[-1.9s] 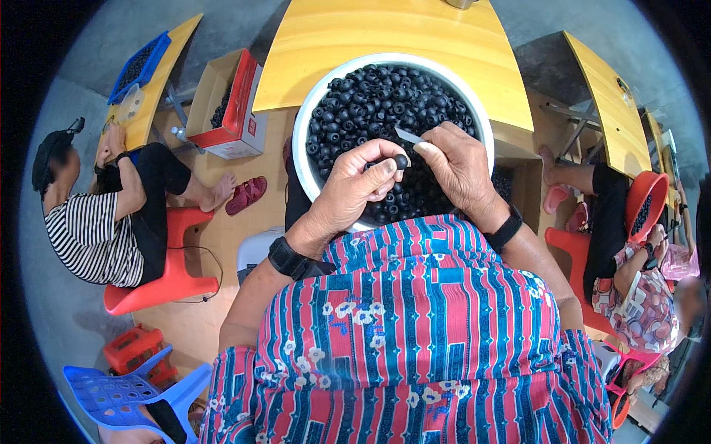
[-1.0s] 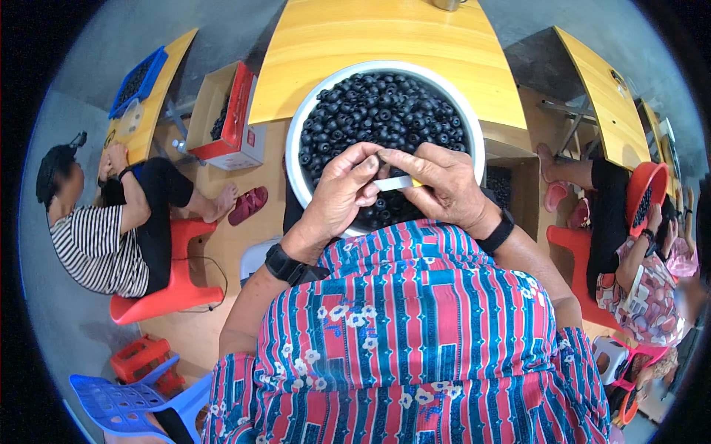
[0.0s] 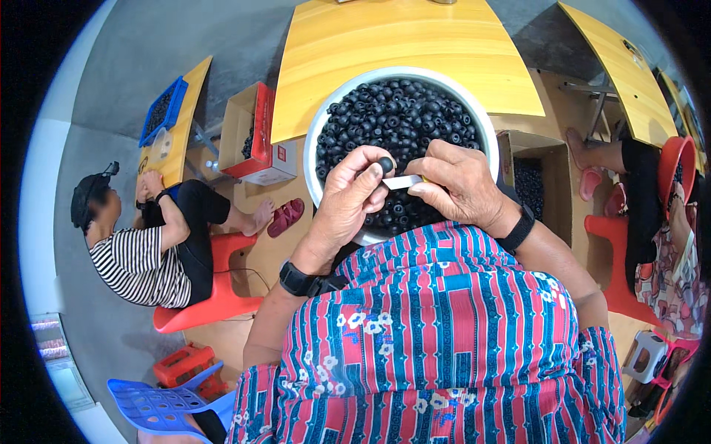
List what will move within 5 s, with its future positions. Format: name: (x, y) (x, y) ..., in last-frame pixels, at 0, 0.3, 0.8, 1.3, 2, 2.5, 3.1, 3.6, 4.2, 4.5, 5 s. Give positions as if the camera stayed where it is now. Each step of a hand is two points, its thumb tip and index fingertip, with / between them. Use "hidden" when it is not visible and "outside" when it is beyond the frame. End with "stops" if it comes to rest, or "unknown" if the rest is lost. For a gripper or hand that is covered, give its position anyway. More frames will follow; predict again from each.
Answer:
small knife with yellow handle: (414, 180) (414, 179) (414, 179) (414, 180) (414, 148) (422, 175) (419, 187) (400, 157) (429, 180) (423, 177) (419, 176)
round black bead: (386, 164) (391, 169) (397, 173) (397, 174) (395, 175) (396, 172) (391, 171) (363, 160) (400, 157) (401, 166) (400, 167)
left hand: (377, 162)/(389, 162) (383, 171)/(394, 167) (388, 172)/(401, 171) (388, 172)/(403, 174) (385, 174)/(399, 175) (387, 172)/(400, 167) (381, 168)/(394, 164) (363, 157)/(374, 153) (394, 157)/(400, 156) (396, 166)/(402, 165) (395, 168)/(401, 168)
right hand: (412, 193)/(418, 176) (413, 192)/(420, 174) (413, 192)/(419, 173) (413, 192)/(419, 174) (414, 159)/(426, 153) (420, 179)/(396, 158) (422, 187)/(391, 163) (405, 169)/(396, 149) (420, 196)/(422, 171) (417, 190)/(420, 166) (414, 192)/(419, 167)

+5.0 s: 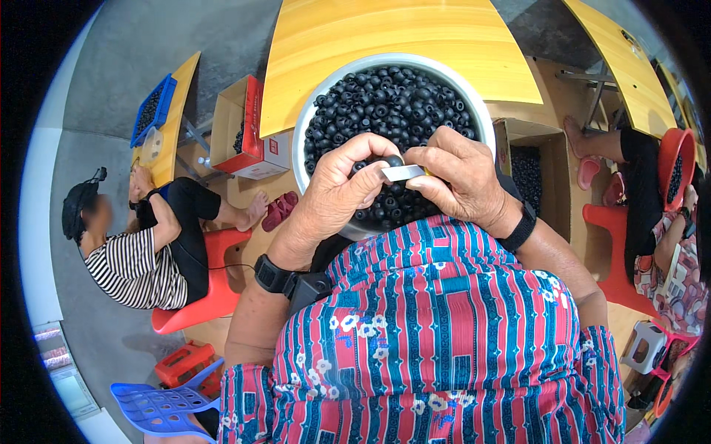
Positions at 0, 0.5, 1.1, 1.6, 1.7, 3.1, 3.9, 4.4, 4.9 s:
small knife with yellow handle: (414, 171) (408, 155) (418, 171) (415, 177) (415, 175) (444, 129) (445, 135) (433, 150) (413, 144)
left hand: (388, 164)/(395, 163) (381, 159)/(390, 161) (381, 156)/(395, 152) (373, 153)/(388, 151) (376, 153)/(391, 151) (370, 149)/(382, 141) (400, 160)/(400, 154) (392, 152)/(412, 151) (382, 153)/(401, 152)
right hand: (409, 187)/(414, 161) (409, 165)/(416, 148) (414, 181)/(390, 143) (418, 180)/(386, 148) (419, 178)/(389, 146) (431, 134)/(423, 120) (432, 141)/(419, 127) (416, 169)/(411, 144) (423, 159)/(423, 147)

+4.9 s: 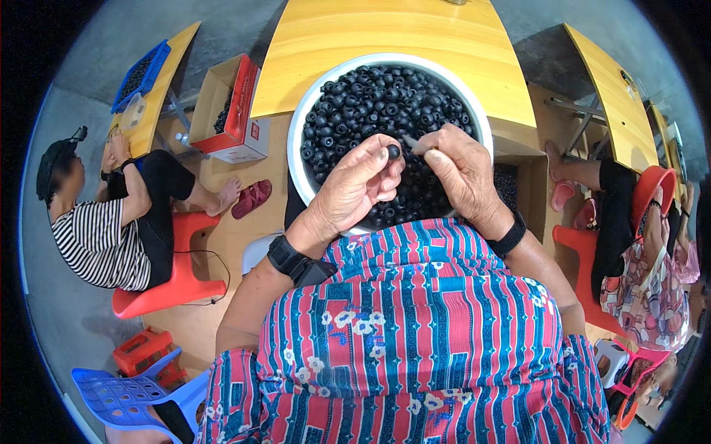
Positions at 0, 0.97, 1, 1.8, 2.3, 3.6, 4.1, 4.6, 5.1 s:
small knife with yellow handle: (414, 143) (410, 163) (410, 163) (414, 171) (414, 172) (422, 132) (435, 120) (424, 127) (425, 159)
round black bead: hidden hidden hidden hidden hidden hidden hidden (379, 172) (401, 159)
left hand: (383, 147)/(400, 150) (385, 151)/(399, 156) (385, 152)/(400, 156) (381, 152)/(396, 148) (378, 150)/(393, 145) (382, 154)/(397, 155) (376, 177)/(381, 161) (373, 178)/(372, 162) (400, 163)/(396, 156)
right hand: (423, 159)/(423, 147) (409, 173)/(415, 162) (409, 173)/(415, 162) (405, 188)/(392, 142) (407, 183)/(394, 148) (427, 142)/(428, 143) (443, 137)/(433, 136) (428, 148)/(425, 142) (409, 173)/(416, 164)

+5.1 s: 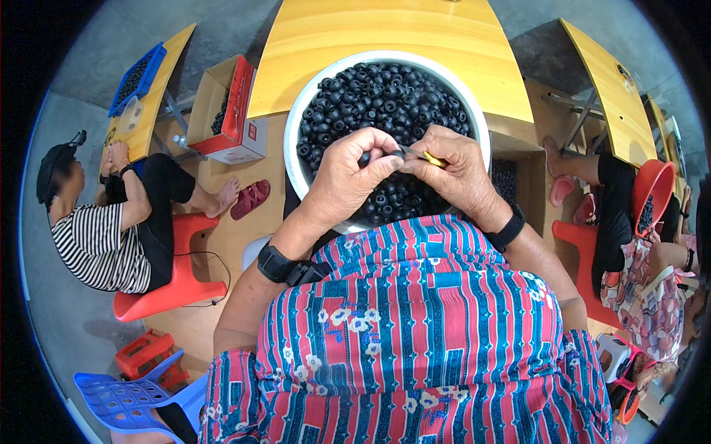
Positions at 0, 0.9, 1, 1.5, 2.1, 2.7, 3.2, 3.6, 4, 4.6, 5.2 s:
small knife with yellow handle: (422, 155) (410, 157) (410, 158) (410, 145) (409, 133) (411, 169) (411, 172) (450, 137) (447, 139) (438, 139) (425, 158)
left hand: (397, 160)/(393, 153) (385, 149)/(397, 152) (384, 148)/(396, 152) (386, 151)/(398, 156) (383, 152)/(396, 160) (382, 150)/(395, 148) (381, 148)/(396, 150) (356, 132)/(378, 137) (385, 189)/(388, 175) (390, 183)/(381, 172) (395, 150)/(404, 157)

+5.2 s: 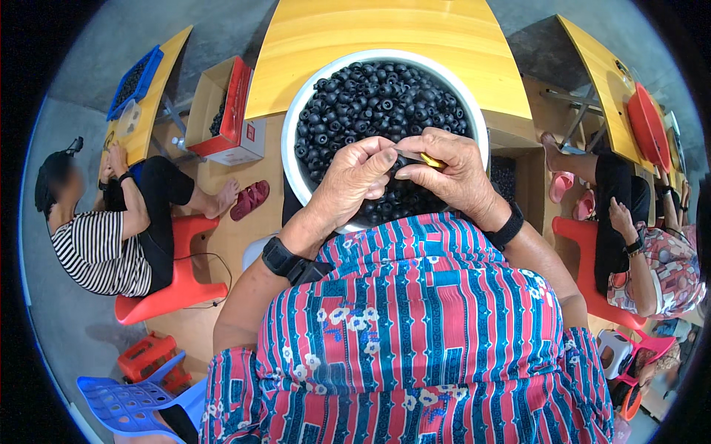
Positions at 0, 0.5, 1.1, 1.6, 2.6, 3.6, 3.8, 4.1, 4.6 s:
small knife with yellow handle: (422, 158) (402, 143) (403, 152) (404, 159) (406, 168) (406, 166) (417, 164) (456, 134) (449, 136)
round black bead: (398, 161) (386, 152) (387, 152) (387, 152) (382, 149) (385, 149) (372, 139) hidden hidden
left hand: (392, 150)/(401, 157) (377, 149)/(393, 150) unknown
right hand: (400, 175)/(396, 148) (411, 160)/(413, 148) unknown

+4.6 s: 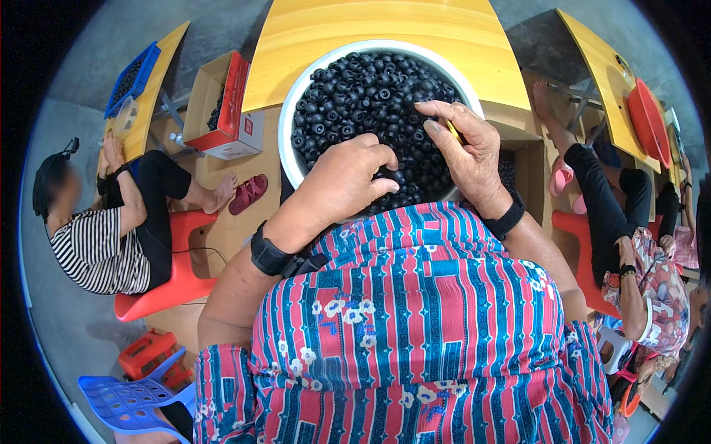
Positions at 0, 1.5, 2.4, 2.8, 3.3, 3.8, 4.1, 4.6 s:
small knife with yellow handle: (449, 127) (423, 135) (405, 148) (405, 148) (404, 150) (407, 120) (423, 131) (410, 158)
round black bead: (396, 178) (386, 140) stops
left hand: (393, 184)/(391, 168) (375, 137)/(389, 141) (373, 139)/(390, 139) (374, 141)/(390, 142) (375, 140)/(389, 145) (370, 139)/(388, 144) (374, 138)/(389, 141) (370, 136)/(387, 136)
right hand: (428, 129)/(424, 107) (412, 153)/(412, 133) (401, 160)/(407, 144) (401, 161)/(407, 146) (401, 161)/(407, 149) (411, 136)/(414, 129) (414, 143)/(406, 122) (405, 163)/(385, 134)

